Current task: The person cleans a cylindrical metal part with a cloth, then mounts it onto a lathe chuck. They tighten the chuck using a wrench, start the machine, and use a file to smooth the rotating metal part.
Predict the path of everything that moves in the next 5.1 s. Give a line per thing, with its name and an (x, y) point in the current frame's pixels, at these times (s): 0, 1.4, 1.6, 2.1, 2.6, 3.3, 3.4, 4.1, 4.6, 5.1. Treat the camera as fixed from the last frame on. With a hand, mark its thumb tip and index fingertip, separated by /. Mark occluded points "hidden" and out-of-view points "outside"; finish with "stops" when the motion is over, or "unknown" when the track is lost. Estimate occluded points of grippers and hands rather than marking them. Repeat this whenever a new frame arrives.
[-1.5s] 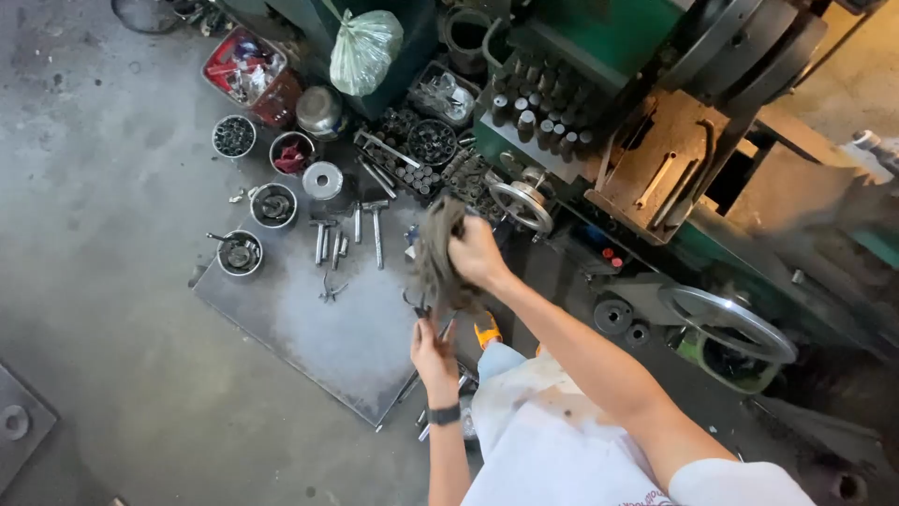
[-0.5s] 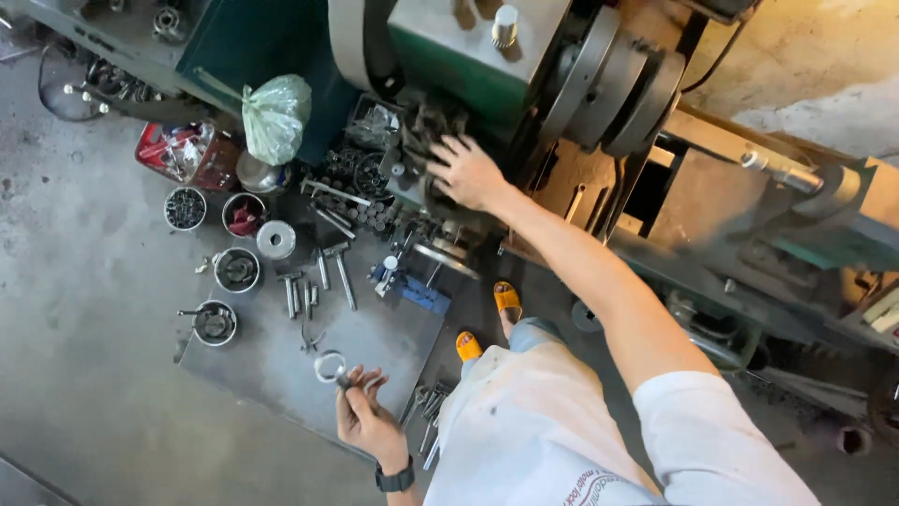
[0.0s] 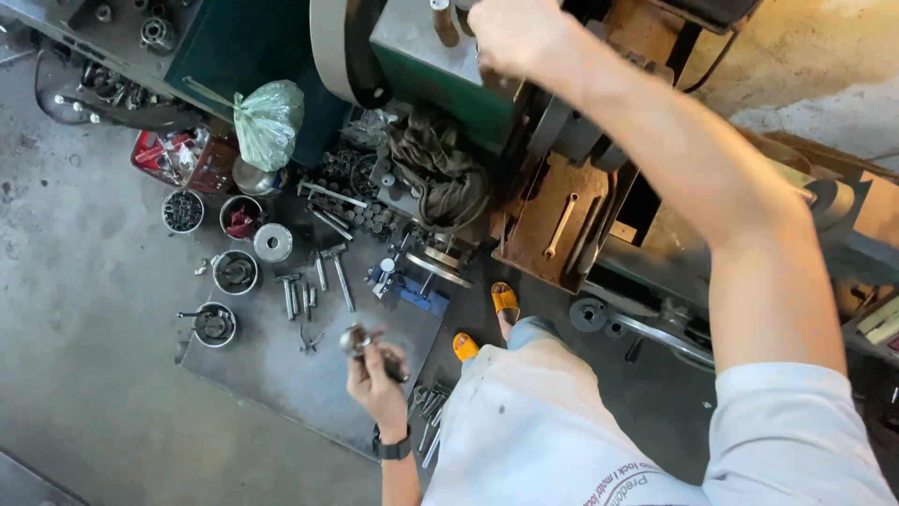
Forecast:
steel connecting rod: (374, 354) (457, 351) (459, 355) (468, 331) (493, 348) (480, 345) (480, 347) (491, 347) (494, 347) (503, 355)
cylindrical steel pin with roller bearing: hidden (480, 336) (481, 336) (488, 322) (505, 350) (487, 339) (486, 341) (495, 333) (503, 338) (512, 347)
left hand: (371, 348)/(380, 336) (449, 358)/(443, 321) (453, 361)/(445, 326) (469, 337)/(458, 314) (493, 349)/(487, 330) (480, 346)/(479, 328) (479, 350)/(482, 331) (492, 352)/(497, 347) (496, 349)/(494, 337) (504, 355)/(497, 341)
right hand: (484, 61)/(491, 29) (475, 350)/(475, 329) (476, 349)/(472, 328) (500, 316)/(484, 303) (505, 323)/(478, 338) (486, 319)/(478, 329) (481, 319)/(482, 331) (501, 304)/(501, 334) (500, 302)/(497, 324) (523, 312)/(506, 338)

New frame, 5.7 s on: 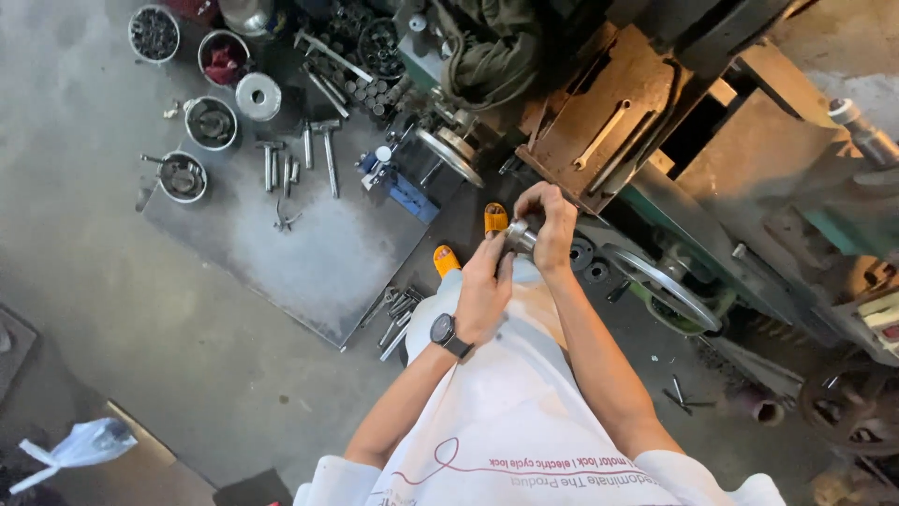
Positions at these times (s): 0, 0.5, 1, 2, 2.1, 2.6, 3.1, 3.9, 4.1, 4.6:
steel connecting rod: (510, 243) (507, 240) (510, 262) (458, 226) (461, 229) (476, 247) (474, 266) (520, 257) (488, 226) (487, 238)
cylindrical steel pin with roller bearing: (523, 238) (513, 228) (517, 241) (475, 251) (476, 250) (483, 243) (466, 244) (518, 227) (501, 242) (492, 241)
left hand: (509, 249)/(508, 233) (503, 256)/(501, 221) (510, 282)/(481, 200) (477, 239)/(407, 167) (472, 222)/(413, 161) (478, 255)/(417, 180) (484, 255)/(410, 181) (480, 289)/(477, 217) (473, 248)/(462, 191) (447, 240)/(456, 168)
right hand: (554, 183)/(518, 207) (536, 204)/(516, 231) (524, 223)/(515, 250) (478, 220)/(486, 263) (475, 224)/(484, 255) (485, 217)/(483, 251) (466, 224)/(478, 259) (533, 205)/(516, 231) (517, 212)/(502, 239) (508, 214)/(499, 247)

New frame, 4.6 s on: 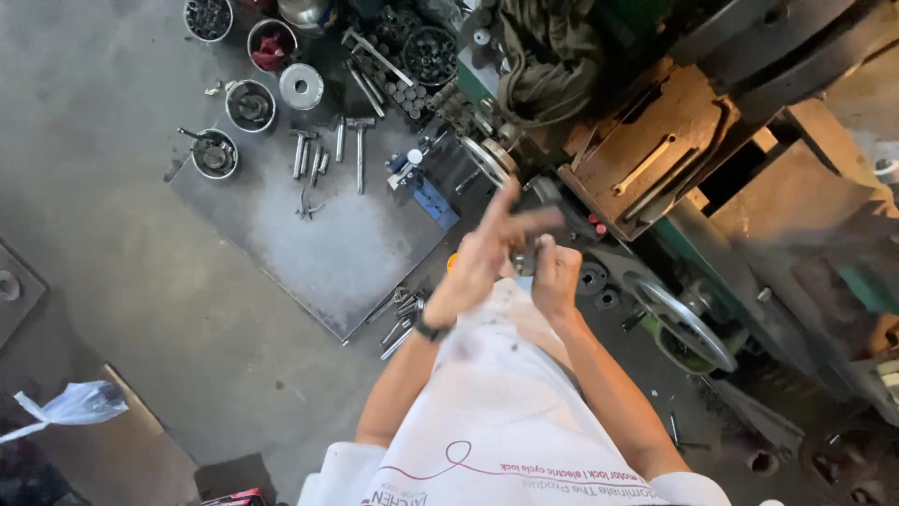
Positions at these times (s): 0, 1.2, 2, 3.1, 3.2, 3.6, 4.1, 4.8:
steel connecting rod: (524, 259) (534, 234) hidden (539, 234) (533, 261) (549, 262) (555, 294) (540, 239)
cylindrical steel pin with roller bearing: (528, 261) (522, 264) hidden hidden (537, 264) (552, 257) (556, 268) (547, 261)
left hand: (505, 255)/(516, 188) (522, 260)/(525, 189) (539, 271)/(546, 201) (523, 272)/(533, 204) (518, 264)/(524, 215) (519, 269)/(533, 207) (516, 284)/(537, 227) (523, 264)/(527, 207)
right hand: (549, 237)/(534, 269) (540, 240)/(540, 279) (564, 236)/(558, 273) (555, 241)/(551, 278) (558, 241)/(554, 280) (568, 238)/(563, 279) (583, 243)/(570, 283) (570, 234)/(568, 278)

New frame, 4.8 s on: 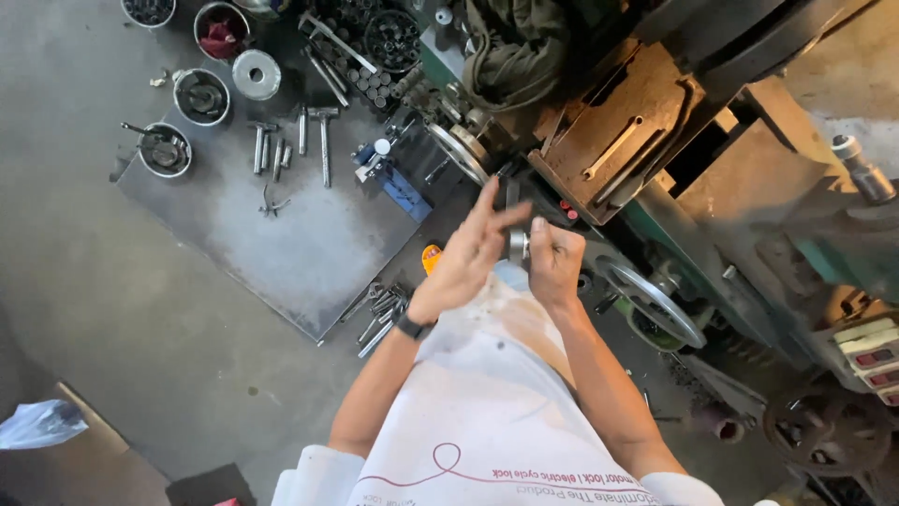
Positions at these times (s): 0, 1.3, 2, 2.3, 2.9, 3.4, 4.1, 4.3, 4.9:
steel connecting rod: (513, 222) (528, 210) (522, 269) (517, 253) (493, 272) (542, 228) (452, 250) (470, 242) (474, 244)
cylindrical steel pin with roller bearing: (521, 245) (531, 242) (532, 243) (522, 242) (497, 261) (549, 222) (429, 255) (455, 260) (461, 266)
slender metal hand file: (629, 166) (629, 166) (629, 166) (629, 166) (629, 166) (629, 166) (629, 166) (629, 166) (628, 199)
left hand: (496, 250)/(498, 189) (486, 249)/(493, 179) (532, 245)/(542, 272) (503, 254)/(511, 271) (492, 263)/(496, 283) (536, 223)/(537, 231) (440, 256)/(429, 257) (454, 261)/(449, 259) (460, 273)/(468, 266)
right hand: (543, 216)/(543, 261) (549, 211)/(544, 257) (557, 202)/(513, 231) (488, 249)/(492, 215) (483, 261)/(474, 238) (547, 240)/(548, 216) (674, 169)/(675, 169) (663, 133)/(670, 120) (655, 205)/(661, 205)

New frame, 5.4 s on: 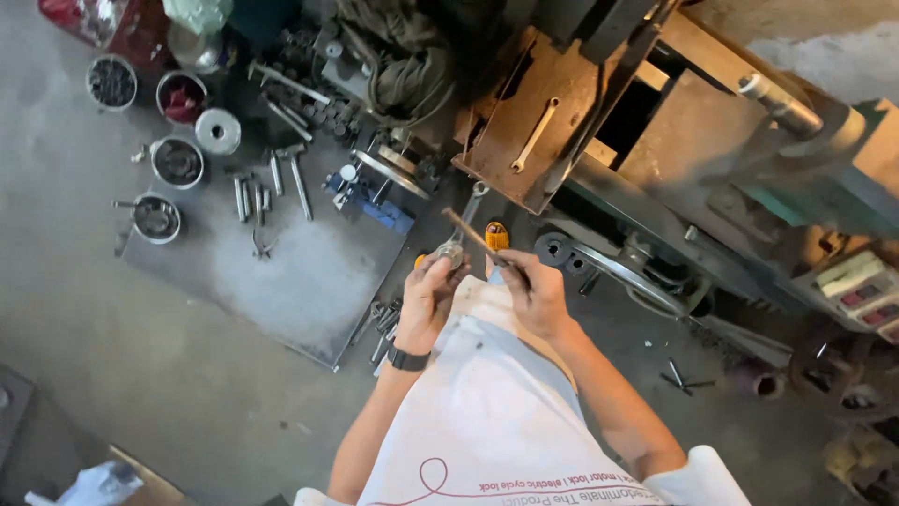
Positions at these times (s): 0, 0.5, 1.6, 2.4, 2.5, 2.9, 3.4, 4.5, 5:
steel connecting rod: (462, 228) (480, 242) (477, 232) (474, 238) (477, 236) (476, 231) (460, 240) (448, 287) (432, 302)
cylindrical steel pin with roller bearing: (449, 256) (462, 272) (459, 267) (457, 268) (455, 270) (458, 265) (446, 267) (472, 273) (472, 279)
slender metal hand file: (480, 242) (449, 245) (443, 235) (450, 234) (451, 246) (456, 248) (577, 157) (534, 148) (534, 148)
left hand: (446, 260)/(448, 253) (467, 275)/(461, 262) (464, 274)/(460, 255) (462, 279)/(457, 262) (459, 275)/(457, 258) (462, 273)/(462, 256) (449, 275)/(447, 261) (440, 272)/(456, 293) (439, 282)/(447, 316)
right hand: (513, 267)/(507, 252) (486, 274)/(482, 266) (474, 265)/(468, 260) (485, 270)/(479, 259) (486, 274)/(479, 262) (483, 268)/(481, 258) (571, 176)/(576, 161) (454, 297)/(455, 251) (466, 295)/(464, 266)

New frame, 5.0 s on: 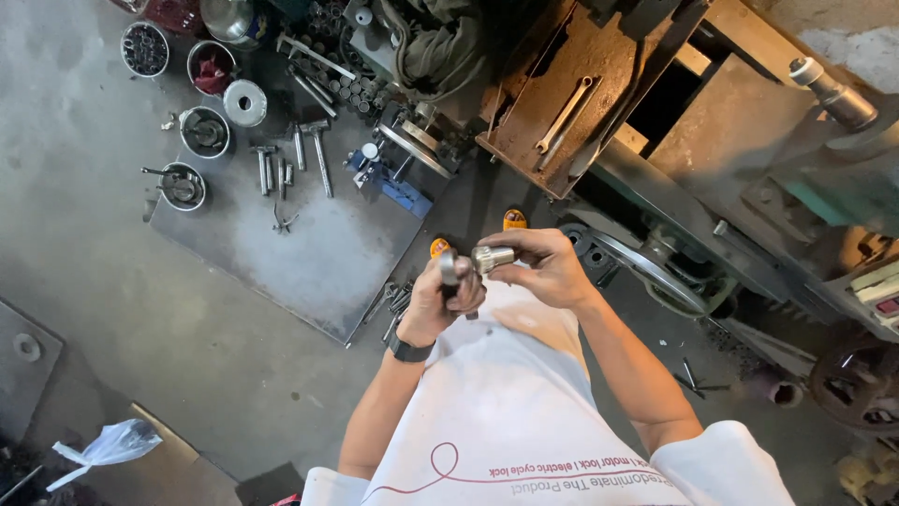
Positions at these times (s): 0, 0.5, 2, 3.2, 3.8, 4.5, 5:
steel connecting rod: (451, 278) (462, 241) (462, 245) (457, 261) (468, 237) (464, 229) (492, 257)
cylindrical steel pin with roller bearing: (493, 257) (496, 238) (481, 235) (537, 209) (490, 230) (482, 222) (507, 220)
left hand: (459, 259)/(465, 294) (487, 250)/(475, 234) (455, 248)/(452, 208) (456, 239)/(470, 245) (462, 240)/(458, 200) (464, 237)/(459, 200) (486, 224)/(498, 233)
right hand: (486, 273)/(486, 244) (491, 253)/(497, 220) (475, 241)/(477, 221) (522, 223)/(528, 194) (488, 242)/(494, 216) (477, 231)/(479, 211) (488, 242)/(488, 206)

